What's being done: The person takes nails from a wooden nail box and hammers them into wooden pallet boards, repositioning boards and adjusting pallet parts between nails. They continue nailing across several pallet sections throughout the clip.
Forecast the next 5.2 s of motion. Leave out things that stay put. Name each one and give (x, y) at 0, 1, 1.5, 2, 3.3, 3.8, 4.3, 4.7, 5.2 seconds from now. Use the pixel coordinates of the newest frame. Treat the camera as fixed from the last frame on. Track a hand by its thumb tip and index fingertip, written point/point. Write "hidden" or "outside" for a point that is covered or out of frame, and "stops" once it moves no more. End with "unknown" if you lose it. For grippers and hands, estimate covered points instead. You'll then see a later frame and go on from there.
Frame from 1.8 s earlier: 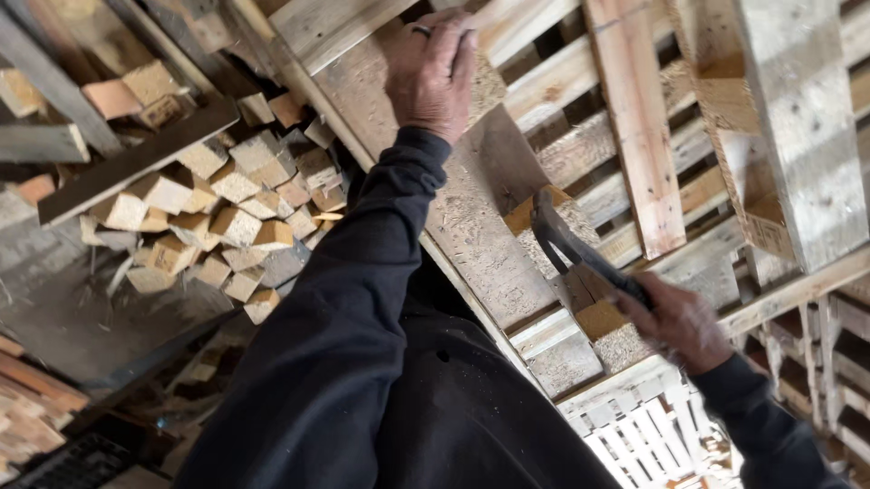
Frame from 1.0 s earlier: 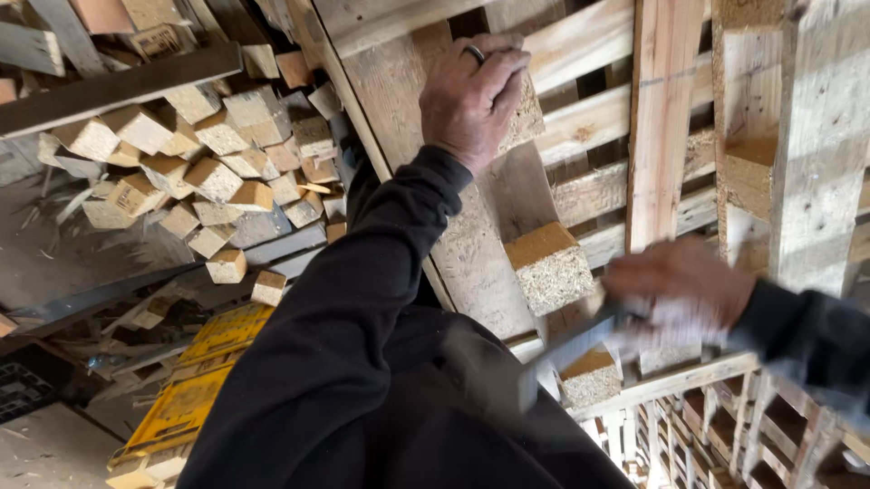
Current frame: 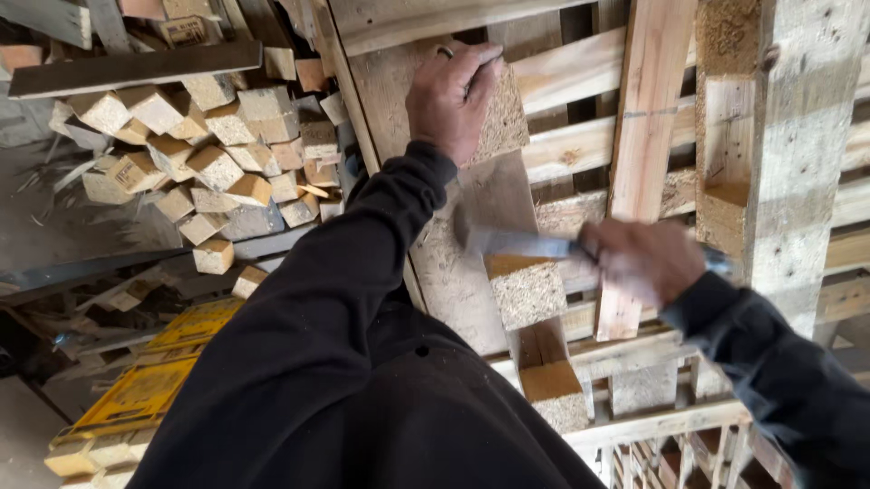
claw hammer: (533, 244) (546, 210) (577, 279) (440, 421) (429, 351) (419, 352) (427, 417) (426, 365) outside
board with three chipboard blocks: (525, 283) (528, 282) (512, 295) (494, 295) (477, 291) (485, 296) (478, 291) (479, 296) (478, 299)
left hand: (497, 63)/(497, 54) (502, 65)/(503, 52) (495, 56)/(481, 57) (514, 222)/(532, 220) (507, 296)/(524, 287) (515, 300)/(526, 286) (513, 298)/(515, 281) (513, 301)/(516, 286) (512, 305)/(513, 287)
right hand: (573, 264)/(596, 261) (576, 244)/(582, 249) (576, 342)/(562, 347) (405, 440)/(378, 429) (405, 369)/(386, 375) (377, 369)/(354, 366) (388, 417)/(364, 392) (386, 377)/(371, 372) outside/(450, 471)

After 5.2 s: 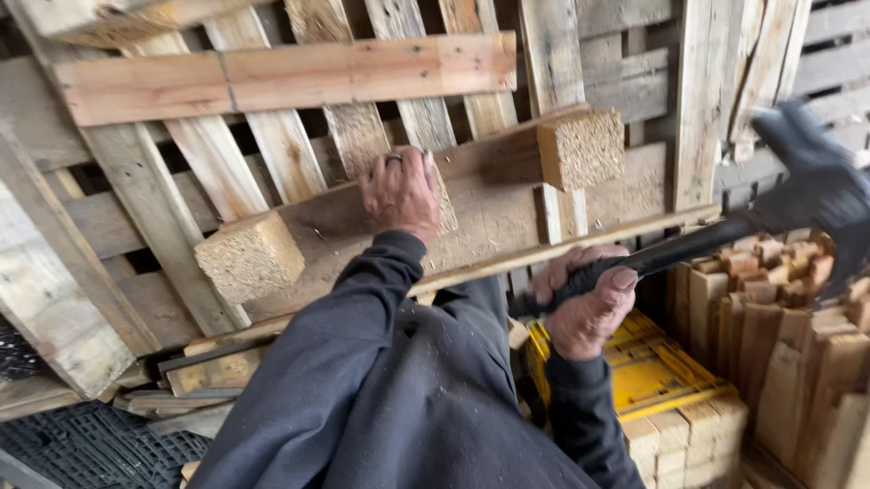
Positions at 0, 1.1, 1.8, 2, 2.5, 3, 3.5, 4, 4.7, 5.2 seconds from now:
claw hammer: (720, 234) (476, 292) (555, 237) (525, 269) (644, 253) (561, 243) (498, 55) outside stops
pinkish wooden plank: (292, 76) (292, 76) (292, 76) (292, 76) (292, 76) (292, 76) (292, 76) (259, 59) (258, 72) (291, 128)
board with three chipboard blocks: (421, 197) (419, 197) (423, 203) (420, 201) (420, 200) (419, 199) (406, 189) (391, 192) (386, 198) (386, 198)
left hand: (428, 161)/(414, 156) (428, 160)/(417, 158) (427, 162)/(417, 164) (423, 159)/(411, 158) (425, 159)/(415, 162) (432, 150)/(419, 147) (463, 144)/(427, 134) (435, 156)/(412, 140) (358, 147)/(338, 128) (294, 163)/(290, 95)
right hand: (595, 273)/(564, 268) (503, 319)/(522, 303) (571, 275)/(597, 272) (553, 309)/(574, 298) (586, 304)/(563, 299) (546, 271)/(538, 288) (555, 90)/(576, 68) (474, 82)/(458, 25) (459, 94)/(459, 42) (538, 107)/(508, 86)

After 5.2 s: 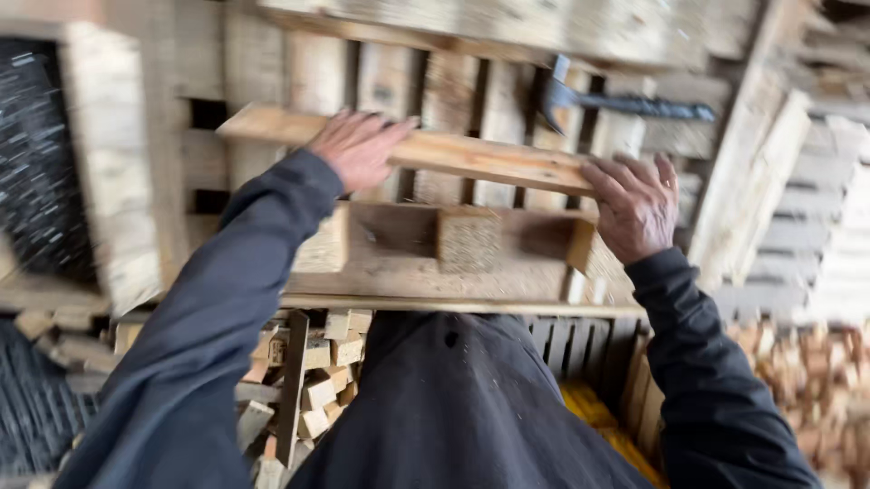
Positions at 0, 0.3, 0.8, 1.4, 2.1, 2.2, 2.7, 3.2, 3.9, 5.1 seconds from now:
pinkish wooden plank: (421, 149) (444, 262) (450, 262) (452, 260) (463, 247) (458, 248) (462, 252) (460, 252) (456, 254) (417, 213)
left hand: (394, 175)/(410, 122) (452, 298)/(431, 213) (493, 295)/(496, 228) (467, 282)/(489, 226) (525, 260)/(515, 232) (527, 246)/(518, 218) (505, 279)/(518, 228) (573, 283)/(589, 225) (573, 280)/(601, 239) (200, 187)/(165, 179)
right hand: (608, 199)/(591, 176) (575, 303)/(607, 250) (623, 286)/(620, 274) (611, 281)/(607, 273) (635, 259)/(638, 246) (633, 248)/(641, 241) (627, 263)/(621, 254) (626, 263)/(621, 254) (613, 273)/(607, 264) (509, 189)/(506, 175)

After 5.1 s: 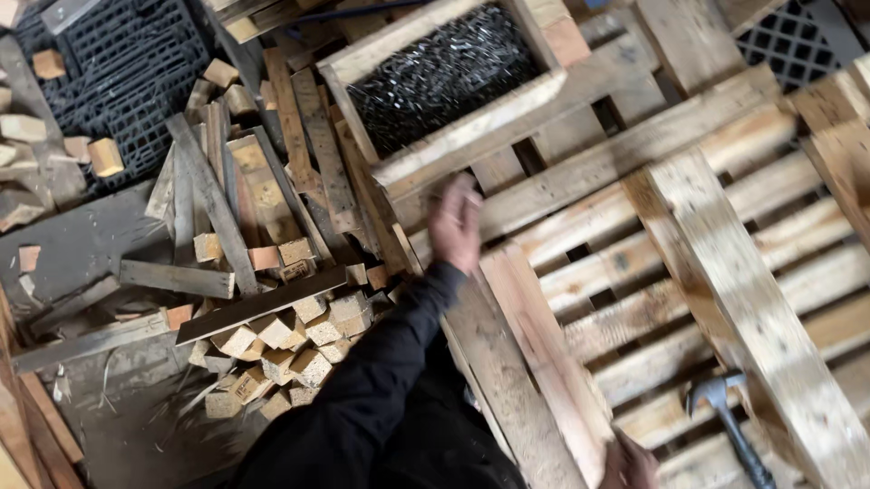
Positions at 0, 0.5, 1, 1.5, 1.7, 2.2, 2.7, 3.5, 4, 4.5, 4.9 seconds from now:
pinkish wooden plank: (546, 364) (504, 280) stops
handful of nails: hidden hidden hidden (393, 68) (423, 69) (405, 106) (404, 108) (407, 115) (399, 123) (503, 147) (559, 348)
left hand: (470, 202)/(463, 178) (343, 101)/(343, 94) (354, 100)/(351, 89) (356, 92)/(354, 84) (363, 60)/(376, 61) (372, 67)/(390, 61) (397, 78)/(411, 74) (393, 79)/(412, 79) (380, 79)/(399, 82) (513, 148)/(515, 147) (580, 358)/(577, 363)
right hand: (613, 427)/(620, 415) (358, 92)/(349, 57) (361, 90)/(355, 67) (372, 61)/(371, 65) (407, 54)/(407, 52) (413, 63)/(402, 45) (391, 68)/(399, 62) (405, 38)/(404, 33) (404, 45)/(407, 42) (526, 135)/(519, 135) (614, 345)/(612, 341)

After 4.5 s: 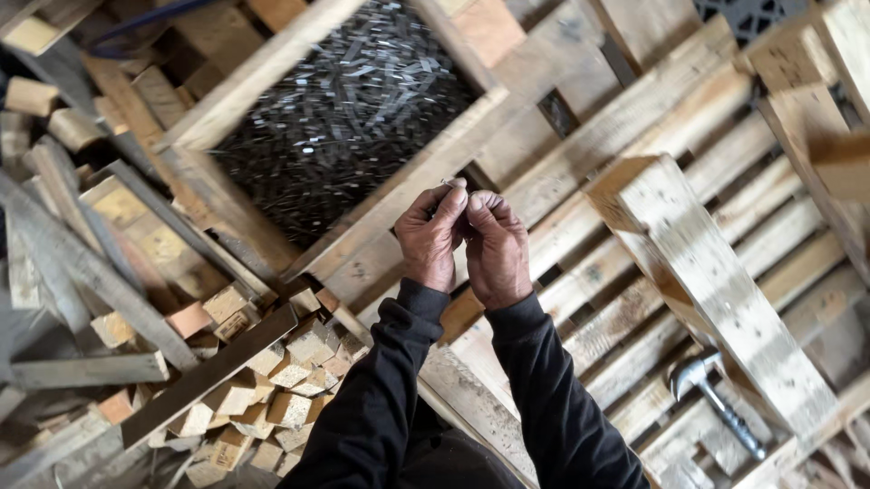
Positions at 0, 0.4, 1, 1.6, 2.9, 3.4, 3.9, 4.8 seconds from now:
claw hammer: (720, 405) (720, 405) (674, 409) outside outside outside outside outside
pinkish wooden plank: (492, 374) (492, 374) (492, 374) (492, 374) (540, 462) (538, 458) (532, 452) (556, 488)
handful of nails: (449, 197) (557, 403) (594, 467) outside outside outside outside outside
left hand: (459, 191)/(460, 182) (581, 410)/(577, 411) (609, 466)/(604, 455) outside outside outside outside outside
right hand: (476, 186)/(468, 188) (606, 369)/(602, 362) (688, 445)/(705, 431) outside outside outside outside outside

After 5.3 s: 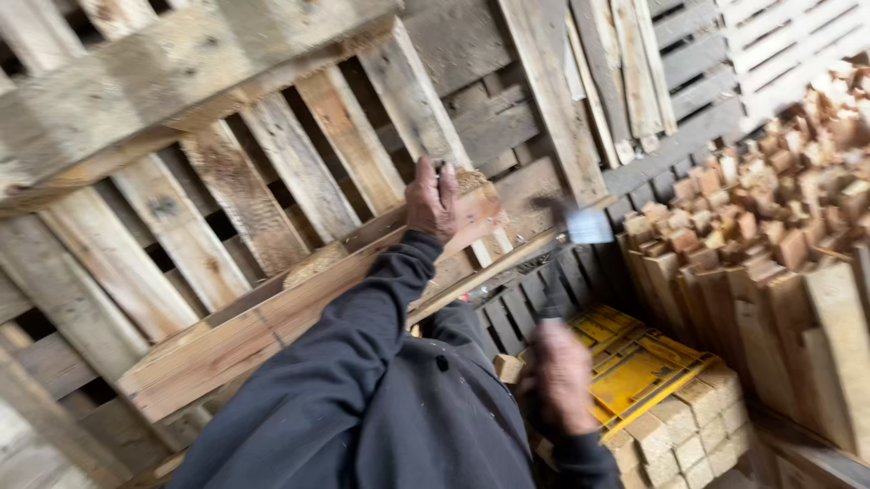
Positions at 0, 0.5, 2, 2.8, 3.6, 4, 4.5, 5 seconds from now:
claw hammer: (557, 278) (530, 264) (727, 359) (597, 247) (508, 261) (473, 231) (297, 266) (310, 278)
pinkish wooden plank: (313, 299) (315, 301) (312, 306) (309, 300) (290, 300) stops
handful of nails: (439, 171) (433, 159) (424, 197) (409, 170) (397, 205) (370, 255) (266, 393) (193, 404)
left hand: (447, 165)/(445, 163) (446, 149)/(446, 149) (438, 183)/(442, 176) (412, 155)/(413, 154) (382, 167)/(390, 168) (351, 226)/(348, 223) (227, 397)/(235, 393) (155, 402)/(169, 404)
right hand: (546, 322)/(536, 346) (523, 319)/(512, 338) (609, 362)/(579, 336) (579, 313)/(559, 327) (511, 294)/(511, 306) (508, 270)/(508, 266) (353, 283)/(366, 271) (344, 307)/(373, 297)

